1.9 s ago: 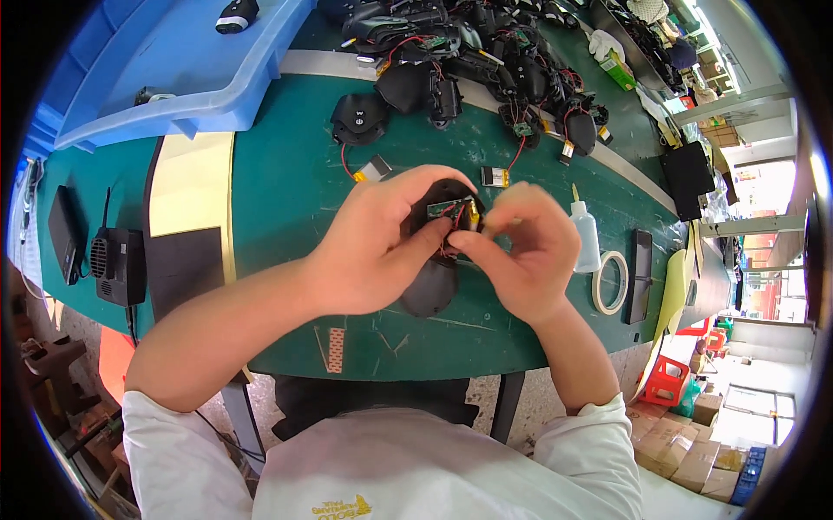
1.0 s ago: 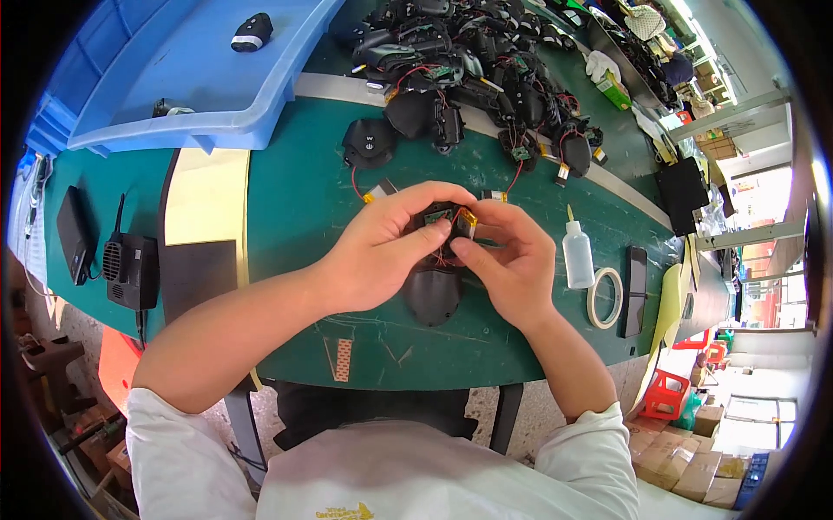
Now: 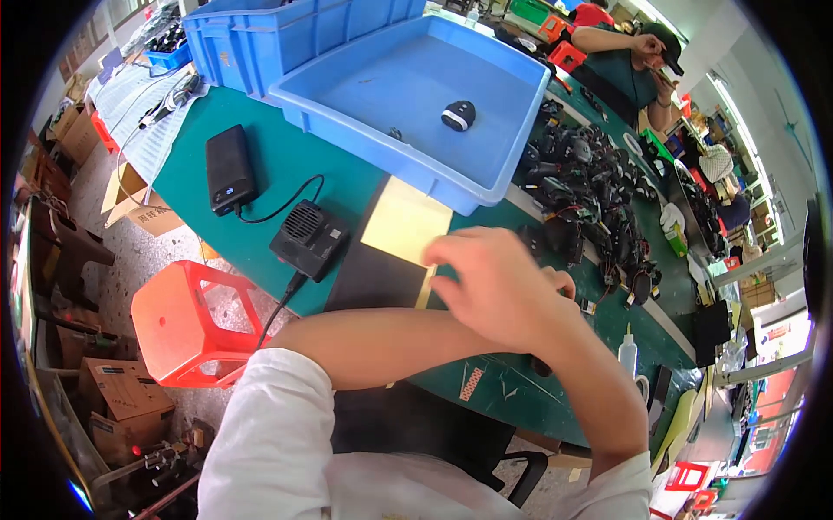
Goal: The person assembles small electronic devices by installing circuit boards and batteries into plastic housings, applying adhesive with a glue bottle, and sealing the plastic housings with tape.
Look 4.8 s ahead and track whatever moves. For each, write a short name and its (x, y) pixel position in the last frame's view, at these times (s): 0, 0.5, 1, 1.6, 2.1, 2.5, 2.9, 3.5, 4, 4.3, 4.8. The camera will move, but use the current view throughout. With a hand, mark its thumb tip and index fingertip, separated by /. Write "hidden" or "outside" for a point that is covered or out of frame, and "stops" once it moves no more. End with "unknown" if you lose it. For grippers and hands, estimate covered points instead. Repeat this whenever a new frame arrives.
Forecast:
black mouse housing with circuit board: (547, 341) (587, 312) (585, 310) (554, 347) (565, 348) (563, 346) (566, 352) (563, 356) (566, 355) (558, 354) (566, 354)
small silver and yellow battery: hidden hidden hidden (586, 301) (579, 301) (579, 299) (583, 310) (582, 310) (585, 311) (576, 317) (577, 305)
small black foam adhesive strip: hidden hidden hidden (574, 325) (594, 324) (594, 325) (589, 321) (586, 317) (588, 317) (579, 322) (580, 315)
left hand: (580, 327)/(582, 320) (580, 337)/(579, 335) (581, 336)/(581, 334) (579, 329)/(591, 313) (575, 309)/(584, 298) (574, 310)/(574, 303) (572, 320)/(594, 296) (574, 318)/(586, 307) (576, 320)/(591, 308) (576, 327)/(589, 312) (573, 308)/(578, 300)
right hand: (455, 282)/(455, 259) (380, 260)/(393, 254) (376, 259)/(384, 244) (588, 337)/(590, 326) (592, 326)/(600, 316) (590, 326)/(597, 319) (587, 325)/(596, 323) (589, 324)/(597, 320) (592, 322)/(599, 319) (584, 326)/(593, 322) (578, 325)/(583, 312)

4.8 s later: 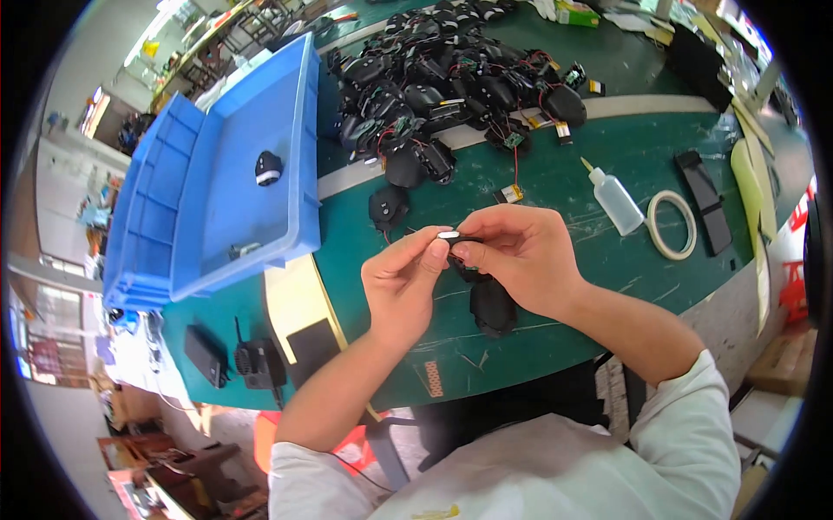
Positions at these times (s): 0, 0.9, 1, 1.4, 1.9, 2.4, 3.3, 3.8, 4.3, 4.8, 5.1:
black mouse housing with circuit board: (484, 289) (476, 296) (478, 298) (482, 305) (489, 314) (485, 313) (470, 276) (465, 260) (465, 253) (464, 262) (464, 268)
small silver and yellow battery: (448, 235) (439, 245) (443, 248) (449, 257) (448, 254) (447, 268) (471, 220) (477, 239) (470, 234) (464, 233) (464, 239)
small black foam adhesive strip: (462, 240) (444, 255) (447, 260) (449, 262) (450, 262) (448, 274) hidden hidden hidden hidden hidden
left hand: (443, 245)/(449, 227) (429, 250)/(431, 228) (433, 253)/(439, 229) (451, 274)/(457, 233) (440, 277)/(454, 233) (441, 275)/(437, 217) (452, 257)/(461, 223) (434, 232)/(457, 211) (457, 241)/(465, 211) (459, 247)/(460, 218) (455, 260)/(452, 232)
right hand: (468, 252)/(464, 233) (466, 265)/(465, 259) (468, 268)/(467, 262) (473, 269)/(470, 259) (464, 270)/(469, 261) (456, 278)/(493, 245) (478, 233)/(467, 215) (498, 238)/(467, 234) (485, 237)/(479, 226) (480, 231)/(474, 225) (481, 239)/(474, 235)

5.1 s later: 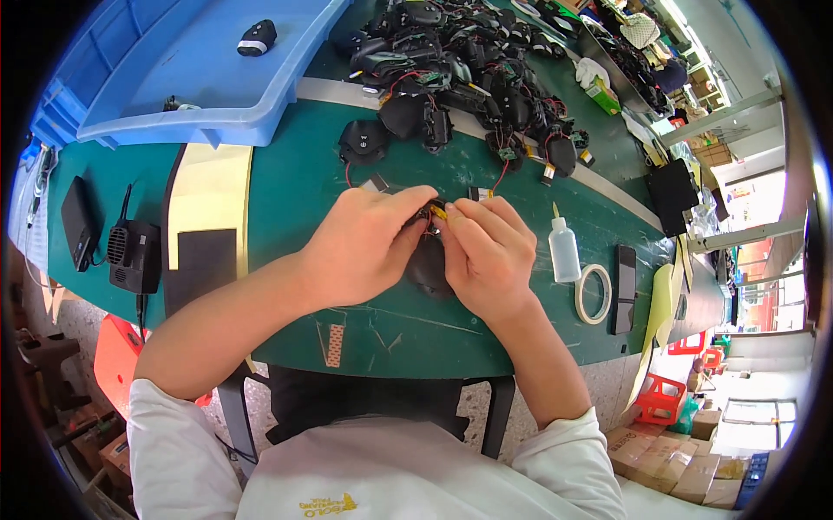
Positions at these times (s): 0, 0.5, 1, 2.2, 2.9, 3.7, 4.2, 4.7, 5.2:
black mouse housing with circuit board: (428, 239) (460, 245) (436, 457) (398, 424) (389, 435) (405, 435) (392, 429) (391, 422) (402, 444)
small silver and yellow battery: (440, 212) (484, 233) (452, 449) (396, 413) (391, 413) (390, 423) (390, 428) hidden hidden
left hand: (421, 227)/(437, 199) (451, 244)/(486, 206) (436, 462)/(449, 425) (393, 431)/(397, 398) (396, 426)/(397, 389) (408, 446)/(414, 417) (371, 416)/(388, 408) (379, 413)/(392, 392) (402, 435)/(411, 413)
right hand: (453, 221)/(455, 214) (486, 258)/(511, 222) (456, 464)/(460, 430) (404, 440)/(416, 403) (422, 469)/(424, 464) (418, 433)/(425, 426) (408, 447)/(419, 413) (398, 450)/(407, 449) (421, 429)/(420, 422)

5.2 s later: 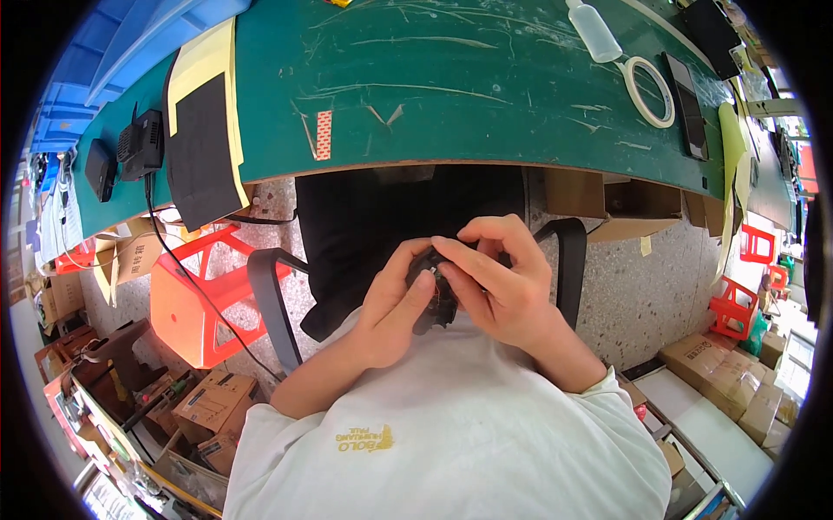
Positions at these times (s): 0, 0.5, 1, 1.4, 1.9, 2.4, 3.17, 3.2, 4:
left hand: (430, 271)/(446, 247) (439, 272)/(446, 247) (432, 266)/(446, 247) (430, 265)/(442, 245) (432, 268)/(442, 244) (435, 287)/(444, 248) (445, 311)/(446, 265) (444, 312)/(445, 265) (422, 291)/(433, 252)
right hand: (458, 265)/(448, 242) (459, 262)/(451, 252) (470, 255)/(462, 243) (466, 268)/(462, 259) (470, 264)/(469, 254) (457, 277)/(460, 267) (456, 283)/(447, 252) (456, 284)/(448, 254) (446, 281)/(439, 258)

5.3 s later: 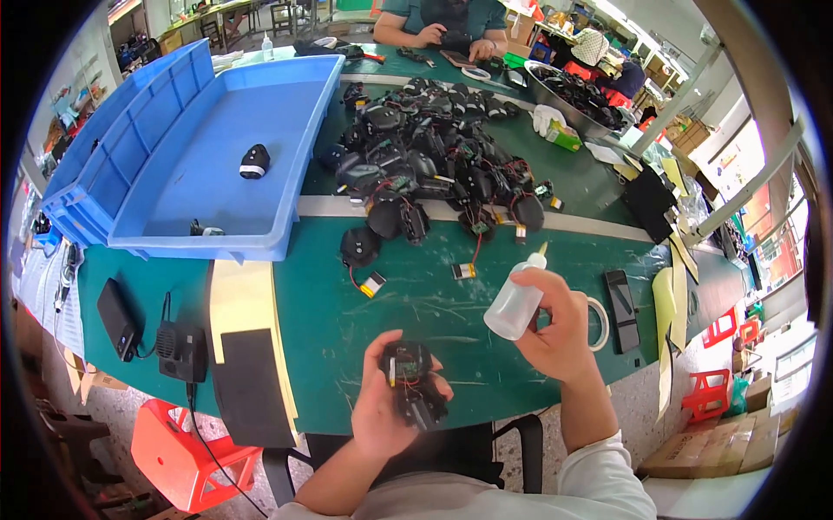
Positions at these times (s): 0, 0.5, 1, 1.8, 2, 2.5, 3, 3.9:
translucent glue bottle with yellow nozzle: (517, 299) (524, 310) (490, 356) (500, 365) (471, 392) (476, 391) (477, 391) (504, 327)
left hand: (379, 367)/(402, 331) (369, 364)/(398, 326) (374, 372)/(406, 333) (367, 369)/(409, 331) (360, 374)/(407, 332) (363, 376)/(408, 332) (363, 376)/(407, 332) (343, 372)/(397, 333)
right hand: (503, 324)/(511, 273) (492, 335)/(534, 276) (458, 390)/(471, 335) (462, 407)/(478, 340) (435, 430)/(457, 357) (433, 423)/(458, 358) (435, 421)/(463, 356) (483, 349)/(491, 313)

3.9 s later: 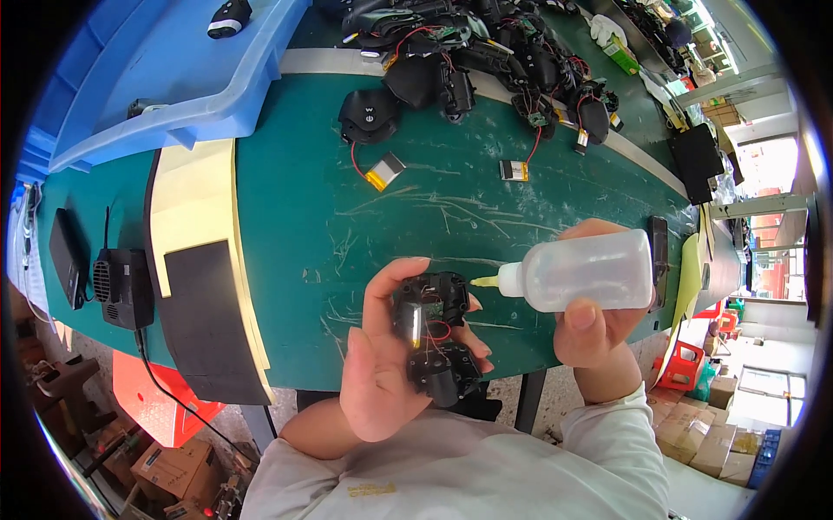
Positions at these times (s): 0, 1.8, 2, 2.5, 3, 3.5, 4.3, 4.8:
black mouse housing with circuit board: (435, 335) (350, 414) (331, 412) (334, 482) (451, 477) (450, 474) (454, 448) (435, 447)
small silver and yellow battery: (415, 324) (308, 399) (294, 404) (297, 486) (434, 472) hidden hidden hidden
translucent glue bottle with yellow nozzle: (581, 273) (567, 284) stops
left hand: (336, 322)/(418, 253) (273, 404)/(305, 341) (248, 406)/(272, 364) (253, 504)/(277, 464) (392, 473)/(443, 430) (458, 502)/(455, 440) (449, 465)/(455, 426) (445, 473)/(430, 412)
right hand: (559, 308)/(569, 250) (595, 343)/(611, 302) outside unknown

